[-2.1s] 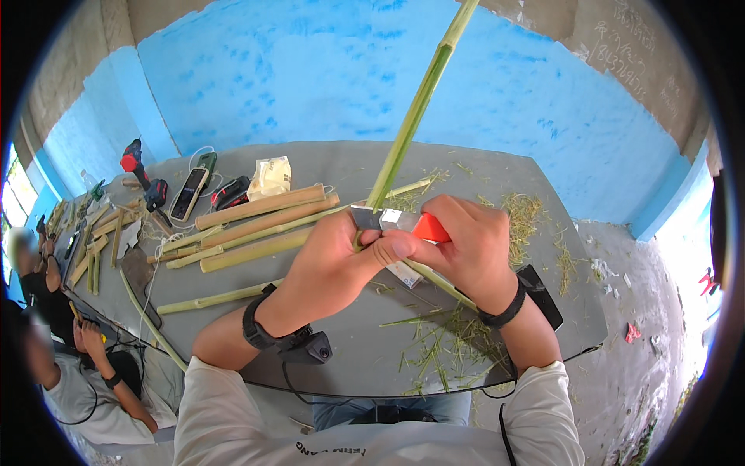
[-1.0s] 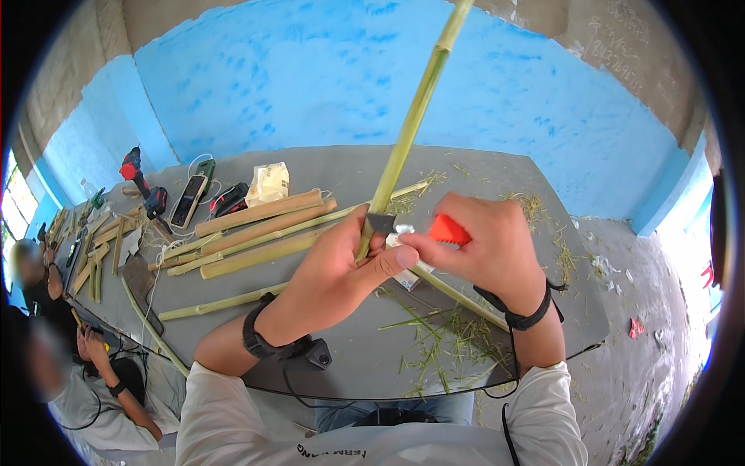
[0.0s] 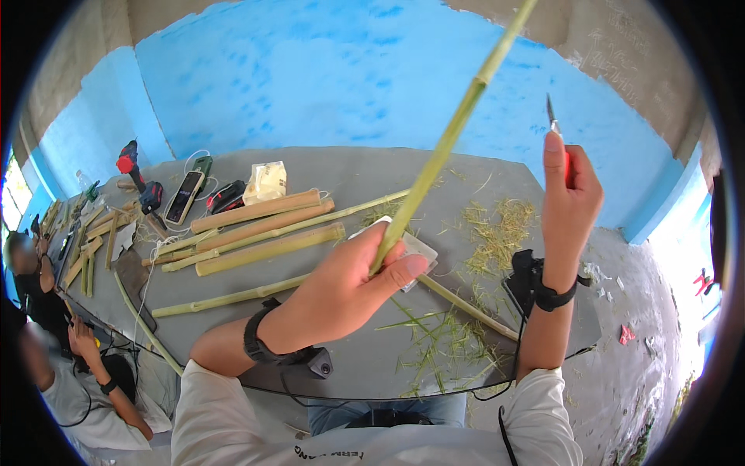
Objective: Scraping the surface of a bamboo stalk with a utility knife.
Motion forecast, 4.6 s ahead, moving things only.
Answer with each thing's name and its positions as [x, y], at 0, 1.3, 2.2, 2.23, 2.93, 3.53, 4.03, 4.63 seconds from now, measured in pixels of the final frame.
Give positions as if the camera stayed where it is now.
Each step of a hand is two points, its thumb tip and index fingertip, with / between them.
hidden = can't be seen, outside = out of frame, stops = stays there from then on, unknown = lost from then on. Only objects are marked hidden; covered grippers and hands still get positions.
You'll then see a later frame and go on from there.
green bamboo stalk: [440, 154] [406, 138] [419, 145] [418, 145] [428, 152] [433, 156] [424, 153] [410, 159]
orange-handled utility knife: [563, 157] [446, 211] [443, 227] [443, 227] [459, 217] [522, 164] [460, 214] [443, 231]
left hand: [422, 264]/[397, 271] [386, 213]/[399, 236] [419, 258]/[401, 245] [419, 260]/[402, 246] [422, 256]/[389, 266] [423, 271]/[394, 277] [399, 223]/[416, 252] [415, 249]/[405, 268]
right hand: [546, 137]/[550, 164] [414, 222]/[444, 215] [408, 243]/[450, 232] [408, 242]/[450, 232] [423, 221]/[468, 223] [491, 152]/[514, 183] [419, 225]/[460, 223] [404, 247]/[452, 234]

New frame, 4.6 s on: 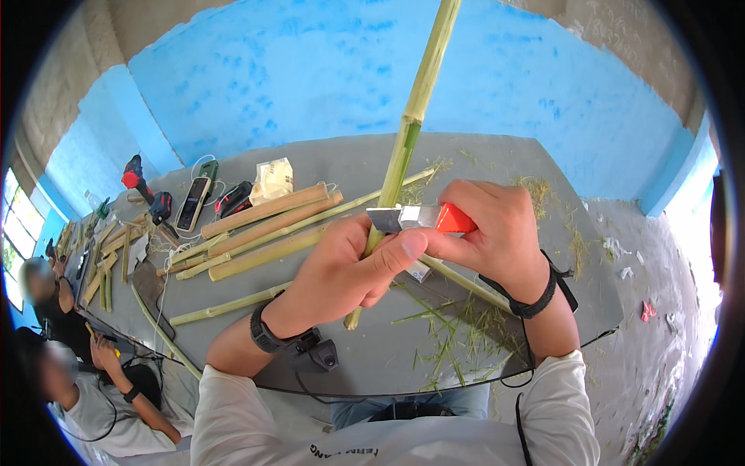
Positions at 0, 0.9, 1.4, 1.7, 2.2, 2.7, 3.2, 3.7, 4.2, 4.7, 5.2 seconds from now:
green bamboo stalk: [404, 144] [442, 163] [412, 147] [423, 151] [440, 155] [429, 146] [413, 146] [429, 226] [414, 305] [405, 308] [405, 294]
orange-handled utility knife: [447, 218] [550, 145] [460, 200] [480, 170] [497, 172] [495, 155] [530, 142] [532, 320] [472, 336] [462, 343] [438, 341]
left hand: [415, 240]/[410, 260] [431, 241]/[387, 281] [415, 225]/[402, 260] [407, 228]/[391, 263] [416, 230]/[401, 270] [398, 217]/[389, 259] [399, 216]/[414, 229] [378, 331]/[414, 329] [411, 377]/[420, 362] [415, 368]/[422, 355] [404, 349]/[407, 333]
right hand: [406, 238]/[458, 221] [506, 125]/[539, 155] [421, 210]/[473, 211] [446, 165]/[490, 178] [457, 168]/[501, 184] [463, 143]/[507, 164] [498, 128]/[516, 146] [515, 335]/[523, 302] [456, 342]/[459, 340] [440, 348]/[461, 349] [418, 358]/[439, 341]

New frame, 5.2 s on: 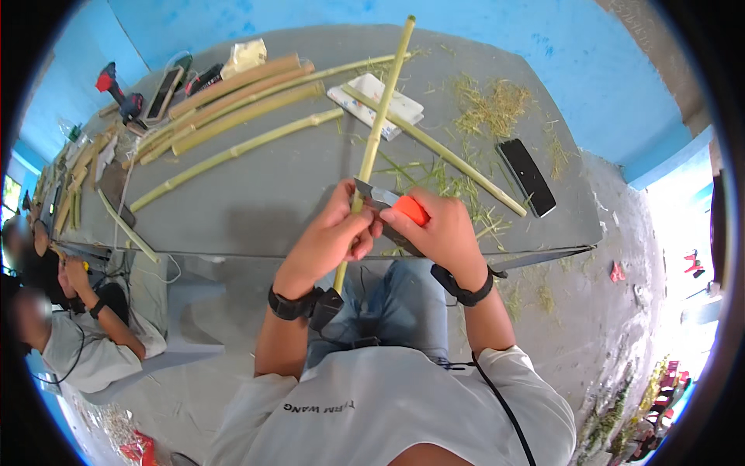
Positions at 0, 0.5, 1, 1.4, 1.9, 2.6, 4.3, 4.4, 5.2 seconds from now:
green bamboo stalk: [371, 149] [379, 149] [363, 141] [366, 145] [391, 147] [394, 150] [410, 162] [407, 161] [409, 151]
orange-handled utility knife: [405, 207] [428, 184] [426, 192] [423, 195] [408, 214] [440, 192] [467, 178] [465, 178] [435, 192]
left hand: [368, 211]/[372, 196] [372, 195]/[385, 208] [342, 179]/[377, 192] [347, 185]/[369, 195] [392, 216]/[378, 228] [398, 216]/[370, 236] [404, 213]/[374, 236] [404, 213]/[373, 236] [395, 209]/[376, 226]
right hand: [383, 222]/[406, 211] [406, 191]/[427, 197] [407, 192]/[427, 204] [404, 195]/[425, 205] [388, 223]/[415, 219] [417, 188]/[443, 207] [420, 186]/[445, 197] [430, 180]/[451, 194] [415, 187]/[442, 202]

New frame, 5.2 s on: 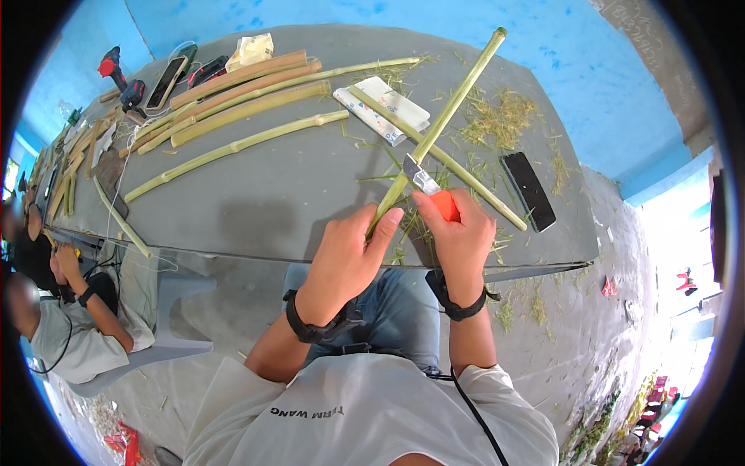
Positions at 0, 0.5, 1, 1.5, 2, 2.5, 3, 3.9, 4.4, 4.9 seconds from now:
green bamboo stalk: [418, 156] [379, 138] [422, 151] [422, 151] [406, 147] [412, 151] [425, 152] [423, 148] [408, 143] [411, 145]
orange-handled utility knife: [440, 199] [448, 204] [414, 233] [439, 212] [413, 230] [419, 226] [434, 217] [412, 235] [443, 215] [444, 208]
left hand: [400, 215]/[378, 231] [367, 201]/[389, 210] [394, 231]/[386, 246] [405, 226]/[372, 251] [403, 234]/[379, 244] [404, 231]/[371, 248] [403, 232]/[368, 255] [402, 246]/[372, 258] [393, 227]/[365, 244] [398, 226]/[373, 242]
right hand: [421, 194]/[447, 210] [423, 201]/[441, 214] [389, 243]/[416, 235] [407, 216]/[434, 227] [387, 239]/[420, 237] [396, 228]/[428, 234] [404, 219]/[434, 227] [389, 239]/[421, 238] [412, 214]/[440, 228] [413, 208]/[439, 221]

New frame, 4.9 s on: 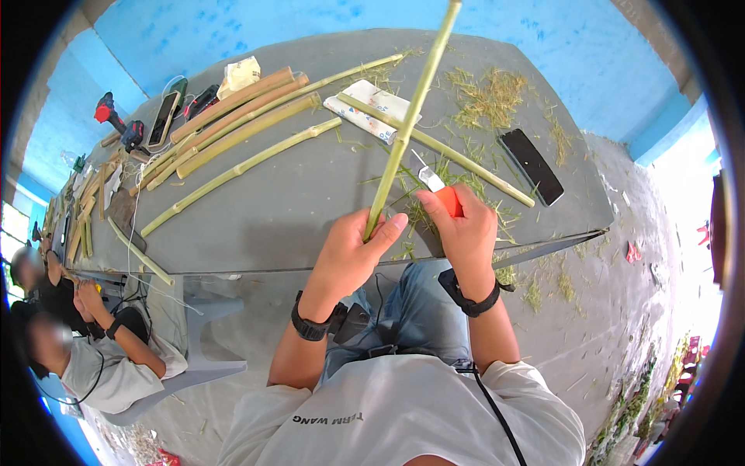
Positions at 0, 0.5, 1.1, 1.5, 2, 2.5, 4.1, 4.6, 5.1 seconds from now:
green bamboo stalk: [402, 140] [407, 141] [396, 141] [392, 131] [401, 134] [416, 134] [408, 133] [411, 135] [401, 132]
orange-handled utility knife: [446, 197] [424, 221] [450, 194] [446, 197] [417, 226] [423, 220] [440, 208] [430, 207] [419, 222]
left hand: [402, 221]/[380, 241] [398, 233]/[396, 227] [378, 213]/[395, 214] [359, 196]/[387, 209] [399, 225]/[397, 233] [410, 229]/[386, 247] [409, 228]/[371, 246] [406, 223]/[381, 243] [404, 224]/[374, 242]
right hand: [415, 201]/[443, 210] [396, 229]/[433, 227] [428, 192]/[452, 206] [422, 196]/[448, 208] [394, 234]/[424, 228] [400, 227]/[430, 223] [409, 212]/[439, 217] [402, 216]/[433, 217] [396, 228]/[429, 226]

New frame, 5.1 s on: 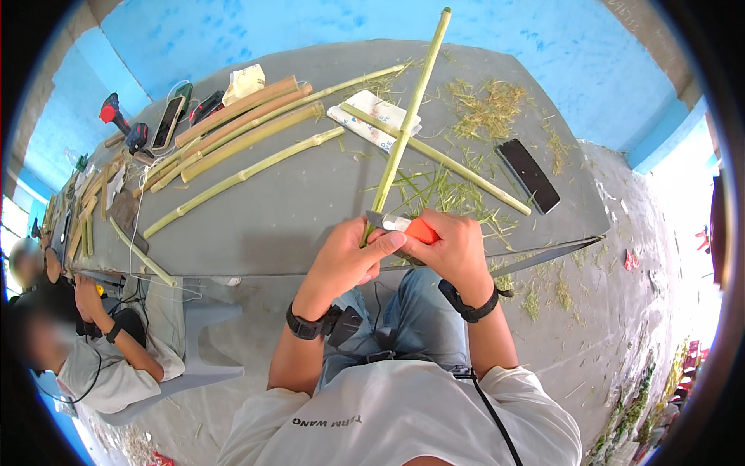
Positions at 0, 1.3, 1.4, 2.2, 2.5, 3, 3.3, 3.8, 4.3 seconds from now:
green bamboo stalk: [400, 142] [391, 136] [384, 133] [411, 158] [390, 150] [359, 173] [352, 170] [347, 166] [360, 124]
orange-handled utility knife: [417, 230] [437, 206] [431, 209] [439, 201] [455, 193] [447, 195] [442, 196] [436, 197] [436, 201]
left hand: [403, 231]/[373, 249] [398, 232]/[371, 243] [395, 230]/[371, 242] [344, 198]/[386, 246] [363, 205]/[386, 237] [358, 200]/[381, 232] [335, 187]/[367, 211] [313, 161]/[363, 186] [353, 192]/[379, 196]
right hand: [395, 236]/[427, 234] [417, 205]/[440, 215] [411, 212]/[436, 218] [417, 204]/[439, 211] [437, 192]/[449, 196] [431, 196]/[446, 201] [428, 198]/[442, 202] [422, 201]/[438, 203] [421, 202]/[438, 204]

